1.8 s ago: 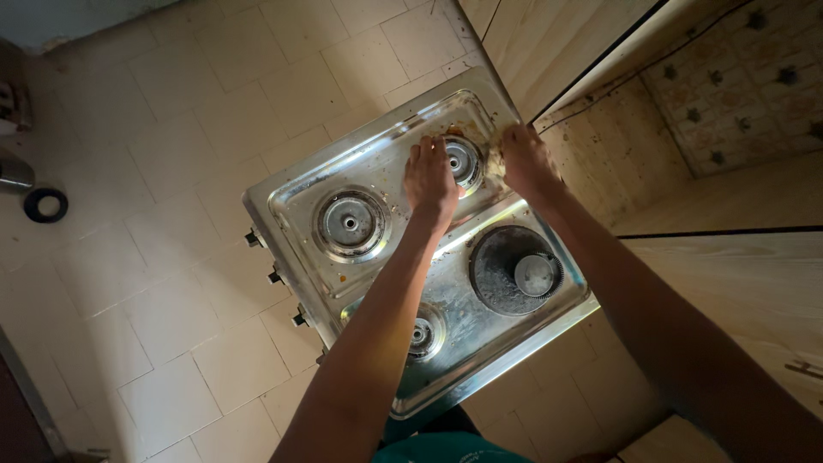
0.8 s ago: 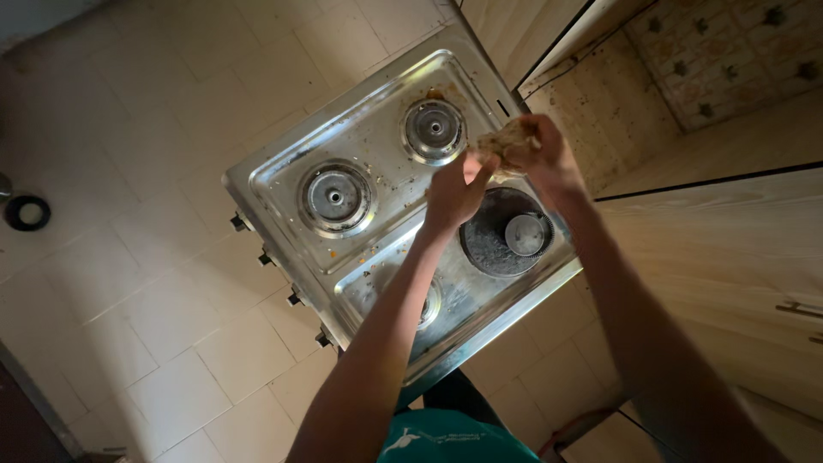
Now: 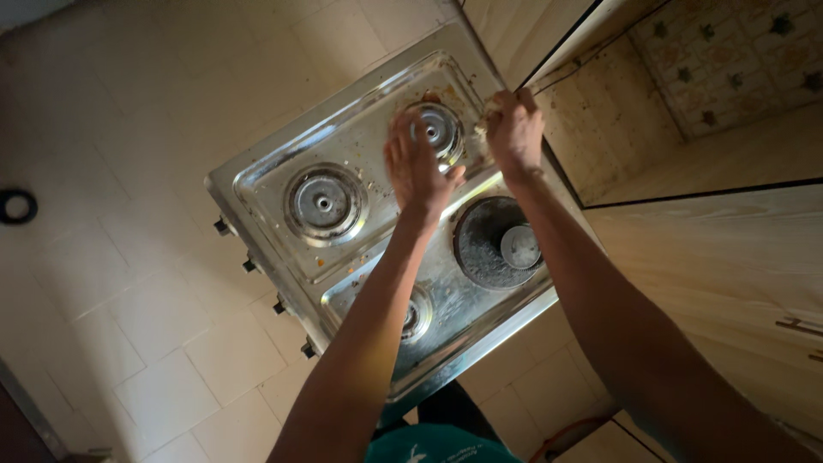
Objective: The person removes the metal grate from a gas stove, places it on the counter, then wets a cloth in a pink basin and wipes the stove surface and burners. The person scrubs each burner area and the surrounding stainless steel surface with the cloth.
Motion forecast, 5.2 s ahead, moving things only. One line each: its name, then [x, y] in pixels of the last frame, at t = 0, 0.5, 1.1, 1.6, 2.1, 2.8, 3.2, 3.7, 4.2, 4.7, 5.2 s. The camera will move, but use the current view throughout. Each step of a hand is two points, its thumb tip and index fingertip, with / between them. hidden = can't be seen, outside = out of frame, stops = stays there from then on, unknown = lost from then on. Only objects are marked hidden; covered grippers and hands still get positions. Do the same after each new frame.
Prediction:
beige cleaning cloth: [490, 118] [473, 79] [428, 79] [430, 96] [473, 133] [447, 204] [459, 244] [501, 180] [521, 47] [478, 78] [413, 117]
left hand: [464, 169]/[416, 109] [459, 167]/[413, 107] [456, 161]/[411, 101] [453, 161]/[414, 105] [458, 162]/[421, 104] [452, 202]/[446, 190] [456, 237]/[448, 231] [420, 217]/[416, 195] [395, 160]/[377, 118] [382, 155]/[377, 125] [380, 174]/[359, 115]
right hand: [505, 103]/[495, 97] [486, 71]/[480, 65] [436, 87]/[420, 72] [441, 97]/[414, 85] [485, 140]/[469, 118] [451, 207]/[446, 207] [476, 249]/[480, 228] [513, 187]/[510, 180] [527, 47]/[526, 40] [481, 83]/[470, 68] [429, 119]/[411, 106]

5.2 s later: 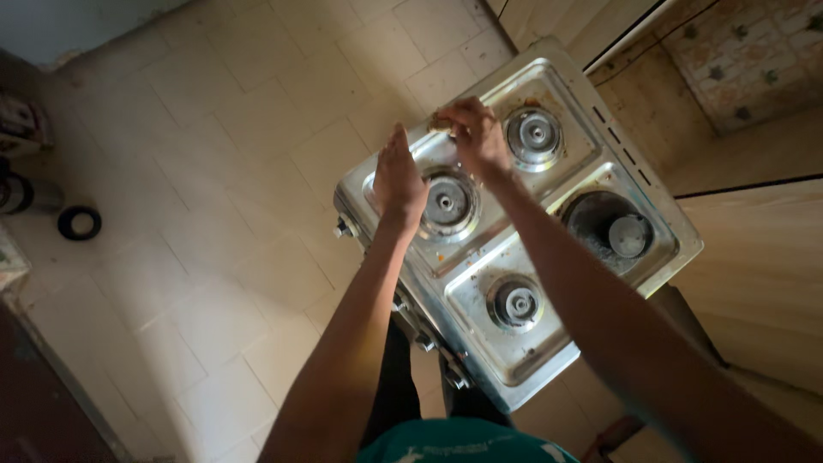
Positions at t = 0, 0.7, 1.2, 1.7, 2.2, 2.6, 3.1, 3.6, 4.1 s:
beige cleaning cloth: [445, 122] [466, 184] [468, 222] [461, 296] [474, 289] [476, 260] [498, 88] [475, 98] [437, 123]
left hand: [417, 173]/[399, 122] [408, 177]/[394, 130] [424, 200]/[406, 152] [452, 266]/[445, 256] [466, 270]/[452, 280] [462, 265]/[456, 258] [365, 223]/[331, 204] [367, 213]/[347, 202] [384, 218]/[380, 202]
right hand: [459, 123]/[443, 113] [478, 179]/[461, 172] [472, 225]/[464, 217] [466, 272]/[463, 266] [464, 317]/[482, 273] [473, 250]/[473, 247] [512, 64]/[496, 83] [463, 105]/[466, 99] [431, 143]/[425, 136]

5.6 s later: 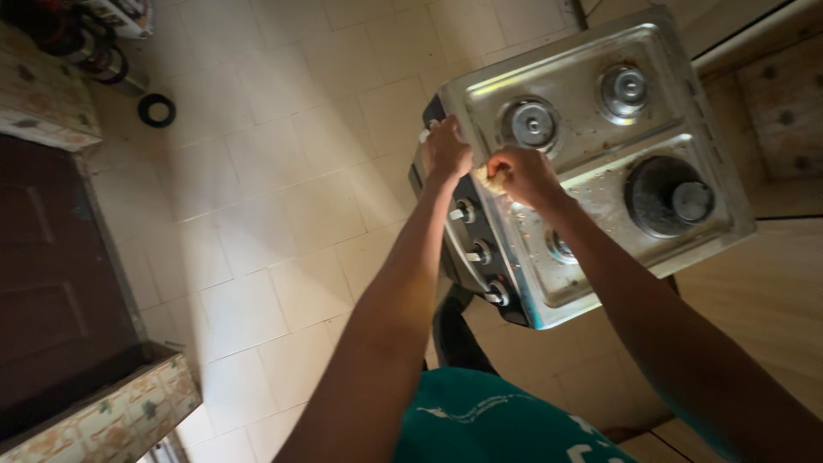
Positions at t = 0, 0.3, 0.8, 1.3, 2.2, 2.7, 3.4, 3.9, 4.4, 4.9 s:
beige cleaning cloth: [490, 179] [499, 218] [537, 242] [563, 188] [455, 103] [470, 98] [476, 133] [483, 188] [518, 222] [581, 112]
left hand: [458, 141]/[458, 126] [459, 152]/[455, 127] [540, 214]/[519, 207] [482, 193]/[463, 198] [434, 174]/[427, 150] [439, 176]/[427, 146] [438, 178]/[439, 152] [454, 186]/[459, 155] [465, 195]/[459, 155] [503, 187]/[489, 138]
right hand: [503, 178]/[493, 171] [507, 206]/[488, 201] [551, 226]/[555, 210] [585, 185]/[578, 176] [452, 104]/[453, 99] [442, 130]/[443, 118] [440, 166]/[444, 158] [489, 191]/[478, 181] [522, 226]/[514, 207] [599, 105]/[591, 98]

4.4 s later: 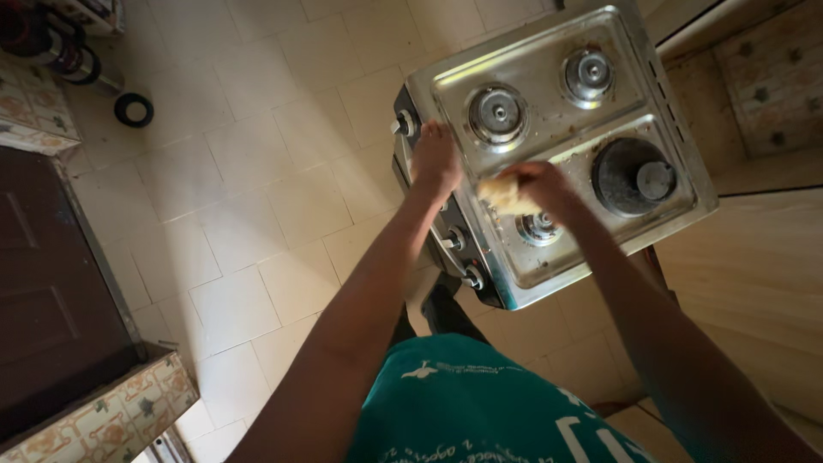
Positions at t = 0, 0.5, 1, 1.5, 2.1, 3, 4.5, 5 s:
beige cleaning cloth: [503, 194] [564, 78] [472, 77] [514, 99] [513, 162] [494, 177] [554, 175] [559, 85]
left hand: [449, 169]/[441, 127] [487, 158]/[470, 107] [484, 145]/[469, 110] [467, 133]/[466, 123] [465, 152]/[466, 151] [454, 196]/[452, 184] [509, 184]/[495, 170] [525, 161]/[507, 124]
right hand: [508, 197]/[499, 178] [582, 69]/[573, 62] [490, 80]/[470, 76] [526, 109]/[508, 96] [510, 180]/[513, 169] [481, 197]/[491, 187] [547, 195]/[560, 189] [572, 93]/[572, 78]

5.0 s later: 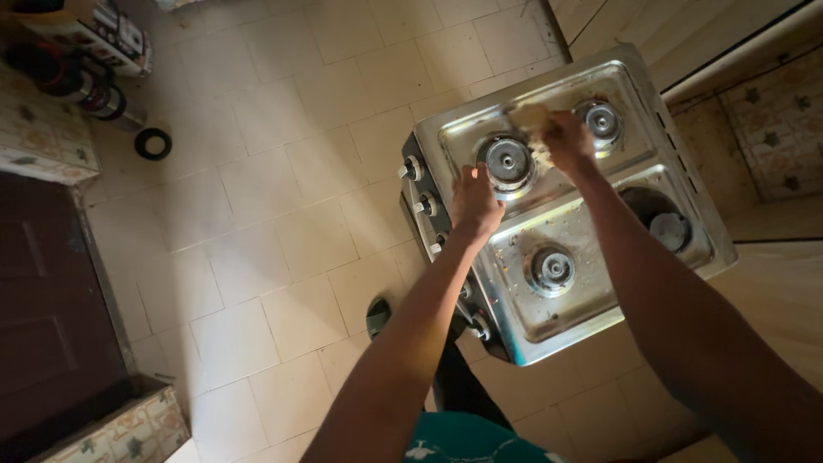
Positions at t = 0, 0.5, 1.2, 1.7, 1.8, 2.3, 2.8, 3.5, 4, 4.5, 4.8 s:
beige cleaning cloth: [532, 126] [503, 131] [516, 152] [521, 184] [525, 186] [520, 225] [504, 234] [505, 279] [521, 287] [608, 184] [610, 180]
left hand: [504, 202]/[485, 168] [495, 180]/[494, 161] [481, 175]/[480, 152] [486, 180]/[483, 156] [490, 188]/[487, 160] [488, 206]/[498, 178] [492, 212]/[498, 176] [496, 251]/[491, 257] [474, 305]/[433, 317] [495, 272]/[496, 245] [507, 276]/[508, 245]
right hand: [545, 133]/[545, 118] [511, 136]/[509, 124] [518, 141]/[510, 137] [531, 169]/[527, 162] [533, 176]/[531, 167] [534, 213]/[534, 212] [504, 225]/[504, 220] [504, 291]/[515, 252] [530, 275]/[522, 261] [615, 185]/[607, 176] [605, 188]/[601, 178]

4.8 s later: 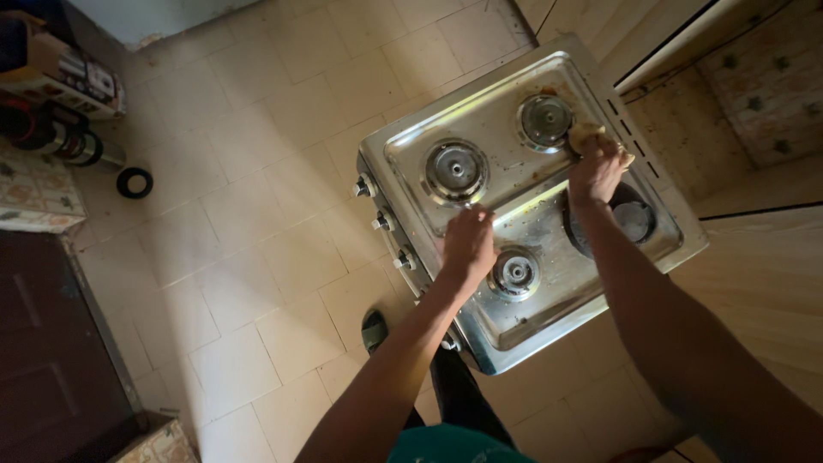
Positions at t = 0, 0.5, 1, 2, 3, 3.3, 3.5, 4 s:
beige cleaning cloth: [593, 141] [560, 170] [552, 198] [486, 259] [523, 195] [505, 156] [496, 140] [473, 138]
left hand: [491, 247]/[489, 216] [451, 252]/[433, 217] [478, 257]/[473, 219] [480, 271]/[469, 238] [474, 211]/[458, 189] [489, 210]/[457, 154] [475, 183]/[463, 140] [485, 196]/[453, 140]
right hand: [588, 150]/[583, 141] [554, 184]/[566, 168] [542, 212]/[542, 206] [497, 251]/[490, 241] [533, 200]/[530, 171] [517, 146]/[504, 126] [485, 113]/[480, 99] [479, 127]/[465, 125]

